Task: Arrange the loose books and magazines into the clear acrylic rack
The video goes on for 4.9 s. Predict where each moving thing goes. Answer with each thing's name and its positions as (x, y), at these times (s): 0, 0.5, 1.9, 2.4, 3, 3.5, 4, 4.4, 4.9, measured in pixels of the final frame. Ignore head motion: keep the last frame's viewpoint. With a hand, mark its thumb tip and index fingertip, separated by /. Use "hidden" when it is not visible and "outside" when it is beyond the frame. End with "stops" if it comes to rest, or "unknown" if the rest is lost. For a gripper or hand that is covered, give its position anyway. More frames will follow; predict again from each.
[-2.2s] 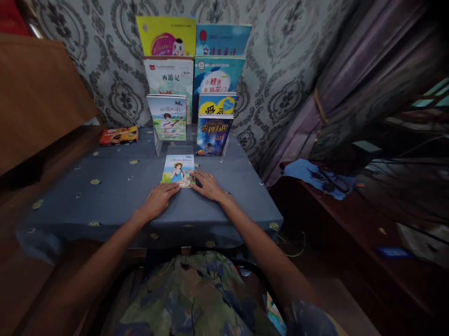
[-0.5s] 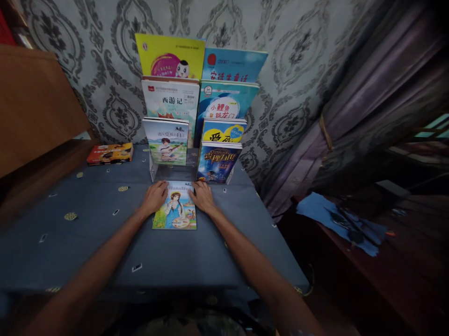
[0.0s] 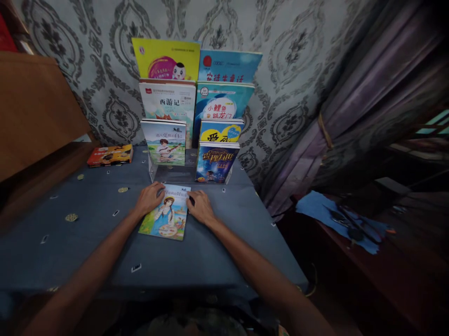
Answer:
left hand: (163, 191)/(166, 188) (182, 204)/(173, 199) (181, 200)/(175, 202) (161, 190)/(160, 190) (171, 237)/(171, 220) (160, 243)/(169, 233) (162, 243)/(167, 237) (155, 208)/(156, 195) (155, 204)/(154, 200)
right hand: (186, 199)/(184, 194) (193, 194)/(189, 188) (190, 197)/(185, 191) (188, 200)/(183, 193) (188, 201)/(183, 194) (185, 203)/(180, 197) (173, 214)/(174, 203) (162, 232)/(167, 207) (165, 231)/(166, 207)

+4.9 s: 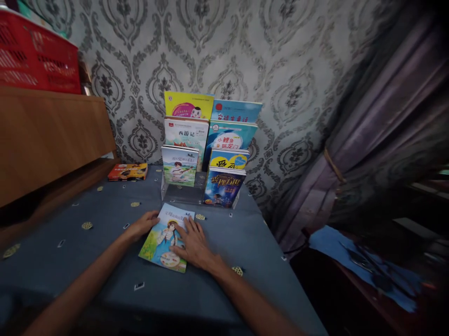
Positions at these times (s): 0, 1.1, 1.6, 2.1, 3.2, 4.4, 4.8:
light blue book with girl in straw hat: (168, 236) (176, 202) (175, 206) (171, 210) (174, 183) (184, 164) (185, 164)
left hand: (164, 220)/(163, 217) (160, 204)/(167, 195) (160, 211)/(165, 205) (162, 208)/(164, 207) (163, 175)/(164, 171) (165, 166)/(166, 164) (168, 170)/(167, 165)
right hand: (170, 250)/(173, 225) (192, 211)/(188, 205) (192, 217)/(188, 209) (193, 216)/(187, 206) (194, 185)/(191, 173) (195, 176)/(197, 166) (196, 175)/(199, 163)

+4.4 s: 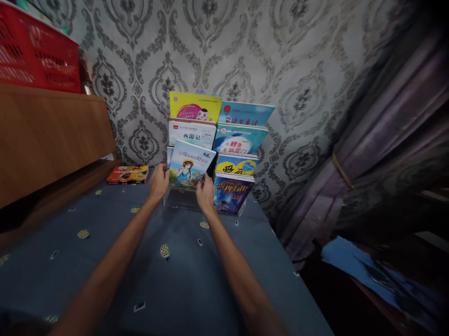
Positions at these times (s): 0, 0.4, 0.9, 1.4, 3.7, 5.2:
left hand: (168, 171)/(168, 169) (171, 174)/(169, 170) (171, 171)/(170, 164) (169, 171)/(170, 167) (168, 173)/(168, 163) (149, 202)/(152, 201)
right hand: (200, 181)/(201, 171) (201, 181)/(204, 167) (202, 178)/(205, 162) (196, 181)/(199, 170) (194, 183)/(200, 171) unknown

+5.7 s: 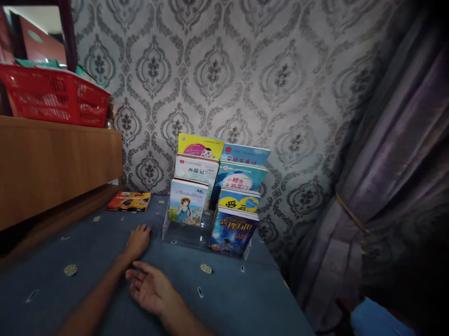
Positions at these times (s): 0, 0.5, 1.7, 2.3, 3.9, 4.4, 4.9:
orange book with horse rider: (130, 200) (130, 200) (131, 199) (133, 200) (130, 211) (132, 214) (128, 237)
left hand: (146, 234)/(150, 232) (143, 220)/(145, 213) (146, 208)/(147, 206) (141, 210)/(142, 210) (128, 216)/(114, 208) (128, 215)/(126, 209) (118, 233)/(112, 232)

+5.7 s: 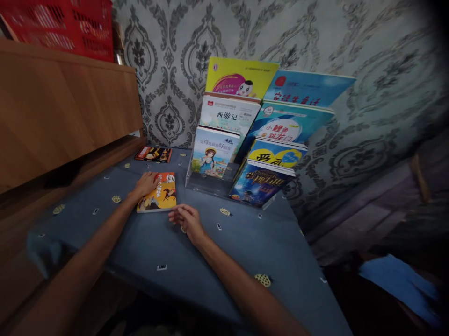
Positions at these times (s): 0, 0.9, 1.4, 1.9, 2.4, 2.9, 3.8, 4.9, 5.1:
orange book with horse rider: (158, 191) (179, 224) (188, 233) (188, 233) (188, 232) (187, 232) (186, 226) (190, 225) (192, 225)
left hand: (159, 178)/(158, 174) (176, 203)/(180, 194) (189, 210)/(195, 202) (182, 202)/(186, 198) (182, 202)/(187, 200) (181, 201)/(181, 200) (195, 196)/(198, 196) (198, 198)/(202, 197) (199, 199)/(203, 197)
right hand: (176, 206)/(172, 210) (193, 219)/(187, 216) (197, 218)/(192, 210) (203, 214)/(200, 204) (204, 213)/(201, 204) (204, 213)/(200, 204) (204, 212)/(204, 206) (219, 218)/(213, 210) (220, 219)/(216, 209)

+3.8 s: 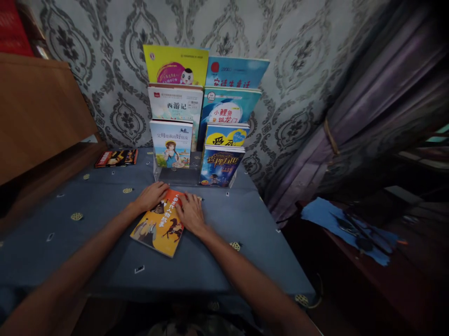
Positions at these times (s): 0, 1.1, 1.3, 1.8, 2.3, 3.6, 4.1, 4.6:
left hand: (167, 191)/(170, 191) (169, 192)/(174, 190) (170, 192)/(175, 190) (168, 193)/(174, 191) (169, 195)/(174, 191) (175, 202)/(180, 204) (181, 204)/(180, 208) (187, 221)/(185, 209)
right hand: (177, 203)/(176, 198) (192, 205)/(185, 200) (192, 206)/(188, 198) (192, 206)/(188, 201) (186, 218)/(184, 201) (185, 220)/(183, 204) (186, 217)/(183, 204) (197, 196)/(190, 202)

